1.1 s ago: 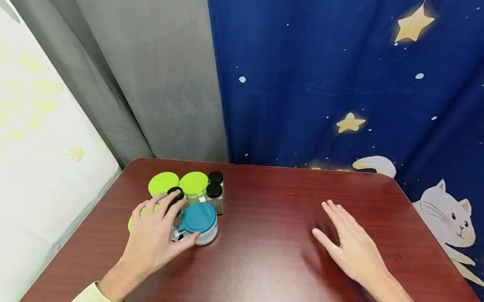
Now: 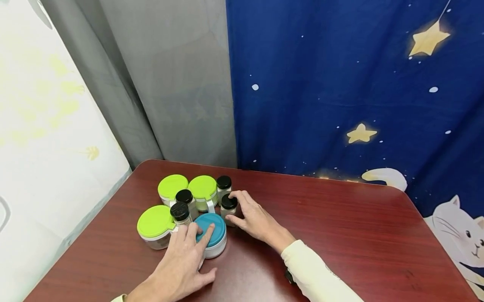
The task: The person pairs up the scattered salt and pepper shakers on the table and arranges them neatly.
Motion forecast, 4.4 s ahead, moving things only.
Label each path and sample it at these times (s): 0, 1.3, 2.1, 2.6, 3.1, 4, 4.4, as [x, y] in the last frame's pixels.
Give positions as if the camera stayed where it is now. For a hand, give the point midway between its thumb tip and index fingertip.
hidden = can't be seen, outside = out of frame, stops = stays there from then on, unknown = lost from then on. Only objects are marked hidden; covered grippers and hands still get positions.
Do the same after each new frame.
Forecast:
blue-lidded seasoning pot: [213, 234] [217, 239] [276, 231] [318, 216] [339, 209] stops
square black-capped shaker: [229, 208] [242, 232] [302, 232] [342, 216] [360, 214] [365, 212] [365, 212]
left hand: [210, 246] [214, 250] [273, 241] [316, 224] [337, 217] [322, 213] [271, 243]
right hand: [223, 207] [236, 229] [298, 228] [338, 212] [356, 208] [358, 208] [300, 232]

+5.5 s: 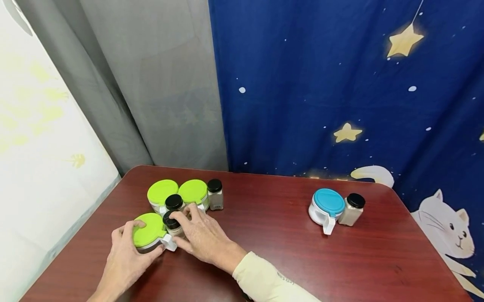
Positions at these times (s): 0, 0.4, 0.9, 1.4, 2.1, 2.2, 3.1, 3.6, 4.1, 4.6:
green-lidded pot with dark contents: [149, 232] [151, 231] [151, 233] [158, 244] [202, 241] [212, 238] [264, 200] [267, 196] stops
round labelled black-capped shaker: [172, 224] [179, 228] [181, 231] [181, 232] [227, 239] [236, 236] [282, 203] [285, 195] stops
left hand: [148, 239] [150, 237] [148, 237] [154, 252] [200, 247] [209, 245] [261, 204] [264, 201] [266, 201] [268, 195]
right hand: [167, 229] [172, 231] [174, 230] [174, 231] [219, 237] [228, 236] [277, 200] [280, 192] [283, 190] [280, 185]

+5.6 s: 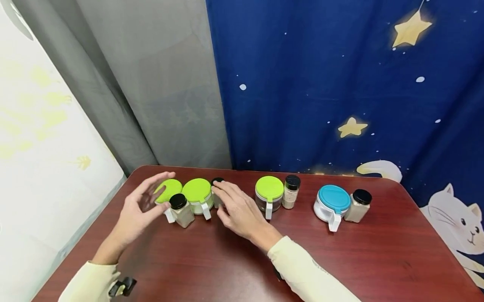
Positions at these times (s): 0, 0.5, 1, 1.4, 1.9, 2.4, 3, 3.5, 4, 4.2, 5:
green-lidded pot with white contents: [168, 194] [167, 195] [168, 200] [163, 208] [176, 231] [200, 239] [239, 249] [289, 256] [338, 254] [346, 258] [354, 259]
square black-capped shaker: [181, 211] [178, 209] [187, 221] [191, 223] [204, 228] [228, 237] [267, 250] [319, 258] [370, 257] [377, 260] [385, 260]
left hand: [163, 190] [167, 203] [165, 207] [161, 215] [173, 240] [200, 251] [240, 264] [291, 270] [342, 267] [350, 270] [362, 274]
right hand: [210, 198] [178, 205] [180, 222] [182, 220] [195, 225] [219, 236] [259, 247] [312, 255] [363, 252] [371, 254] [383, 254]

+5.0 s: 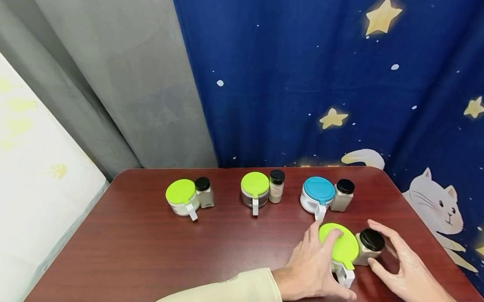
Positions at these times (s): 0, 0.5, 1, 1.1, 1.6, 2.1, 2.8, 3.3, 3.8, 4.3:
green-lidded pot with pale contents: [182, 197] [182, 197] [182, 197] [182, 197] [182, 197] [182, 197] [184, 197] [182, 204] [191, 218] [225, 236]
black-capped shaker with grey contents: [204, 192] [204, 192] [204, 192] [204, 192] [204, 192] [204, 192] [203, 192] [204, 196] [216, 212] [252, 232]
left hand: [346, 263] [321, 257] [280, 256] [271, 253] [194, 210] [173, 195] [185, 200] [185, 208] [194, 226] [229, 244]
right hand: [366, 242] [348, 237] [303, 248] [292, 248] [243, 237] [197, 200] [194, 188] [194, 192] [206, 207] [242, 228]

